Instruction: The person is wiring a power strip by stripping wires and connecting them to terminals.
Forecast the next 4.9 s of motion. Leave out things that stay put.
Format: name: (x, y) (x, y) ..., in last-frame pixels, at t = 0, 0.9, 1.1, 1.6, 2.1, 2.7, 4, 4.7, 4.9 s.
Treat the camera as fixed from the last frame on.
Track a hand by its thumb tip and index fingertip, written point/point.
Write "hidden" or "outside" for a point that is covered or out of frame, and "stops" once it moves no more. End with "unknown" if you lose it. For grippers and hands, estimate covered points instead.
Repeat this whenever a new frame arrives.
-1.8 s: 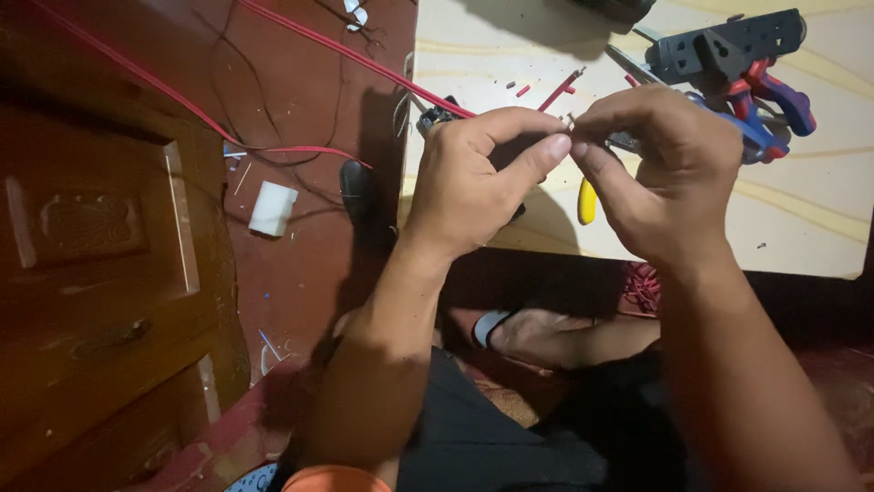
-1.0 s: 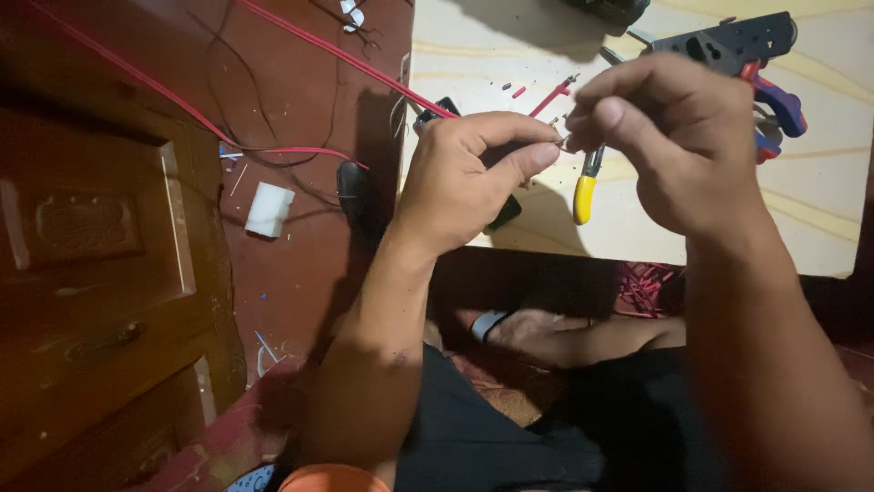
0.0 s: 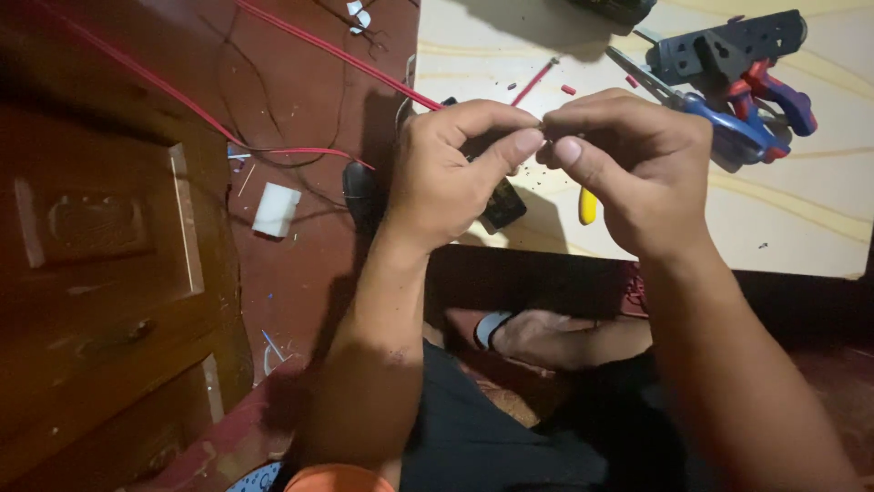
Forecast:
red two-core electrical cable: (423, 100) (429, 101) (428, 103) (427, 99) (423, 105) (418, 106) (407, 114) (417, 103) (421, 107)
left hand: (538, 139)/(539, 127) (539, 125)/(539, 102) (546, 132)/(534, 97) (540, 133)/(538, 109) (536, 146)/(539, 119) (530, 151)/(531, 119) (523, 150)/(520, 134) stops
right hand: (561, 148)/(556, 129) (548, 128)/(558, 124) (548, 128)/(557, 123) (557, 126)/(562, 107) (543, 130)/(538, 111) (555, 139)/(552, 127) (542, 134)/(535, 126) (546, 135)/(546, 117) (544, 152)/(553, 135)

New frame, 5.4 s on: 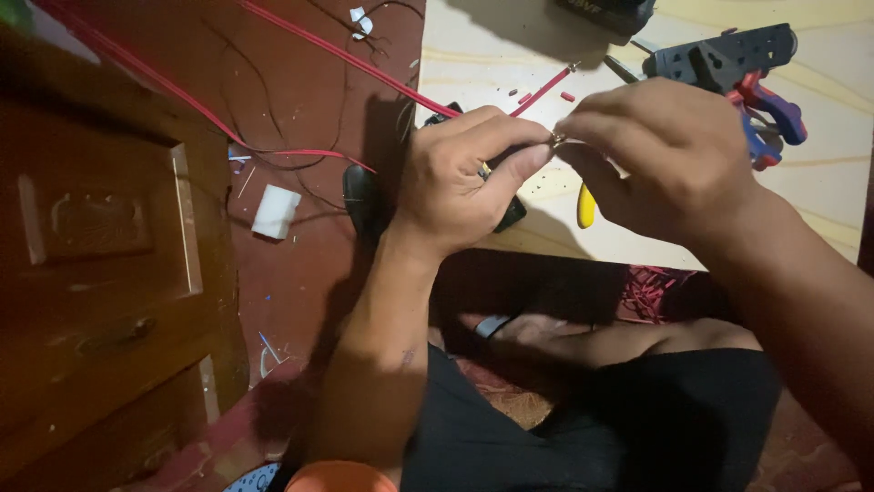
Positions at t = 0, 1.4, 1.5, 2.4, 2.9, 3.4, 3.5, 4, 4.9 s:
red two-core electrical cable: (436, 107) (411, 116) (408, 121) (413, 114) (427, 113) (416, 107) (415, 110) (435, 100) (411, 102)
left hand: (542, 150)/(544, 134) (537, 141)/(539, 127) (536, 142)/(537, 127) (538, 137)/(542, 126) (546, 153)/(544, 144) (533, 148)/(535, 147) (538, 150)/(538, 141) (537, 144)/(536, 140) (530, 122)/(527, 103)
right hand: (569, 134)/(570, 118) (570, 128)/(581, 114) (571, 127)/(585, 107) (593, 108)/(608, 104) (572, 152)/(568, 157) (554, 138)/(559, 130) (556, 146)/(562, 140) (562, 131)/(569, 122) (711, 113)/(750, 106)

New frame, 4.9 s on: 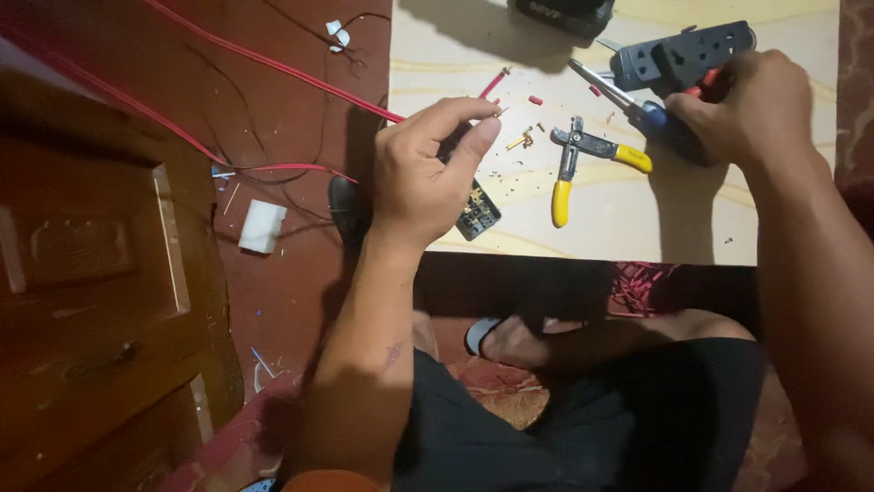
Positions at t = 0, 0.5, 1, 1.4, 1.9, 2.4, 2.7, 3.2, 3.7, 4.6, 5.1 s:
red two-core electrical cable: (381, 112) (404, 96) (394, 93) (355, 102) (332, 105) (339, 102) (343, 102) (338, 108) (352, 96) (356, 105) (367, 104)
pliers with red and blue handles: (699, 87) (695, 89) (729, 48) (604, 73) (548, 91) (548, 85) (540, 88) (545, 89) (560, 109) (573, 92) (570, 116)
left hand: (497, 124)/(493, 107) (484, 125)/(483, 114) (470, 118)/(465, 111) (453, 114)/(459, 110) (440, 108)/(449, 105) (439, 115)/(448, 115) (441, 118)/(448, 121) (442, 118)/(449, 125) (457, 124)/(446, 112) (463, 139)/(463, 135) (469, 149)/(466, 144)
right hand: (681, 106)/(717, 98) (669, 103)/(710, 87) (723, 35)/(710, 22) (592, 124)/(598, 33) (550, 137)/(571, 68) (582, 110)/(579, 76) (598, 99)/(586, 76) (612, 96)/(589, 81) (588, 152)/(588, 121) (597, 129)/(593, 92) (592, 132)/(603, 118)

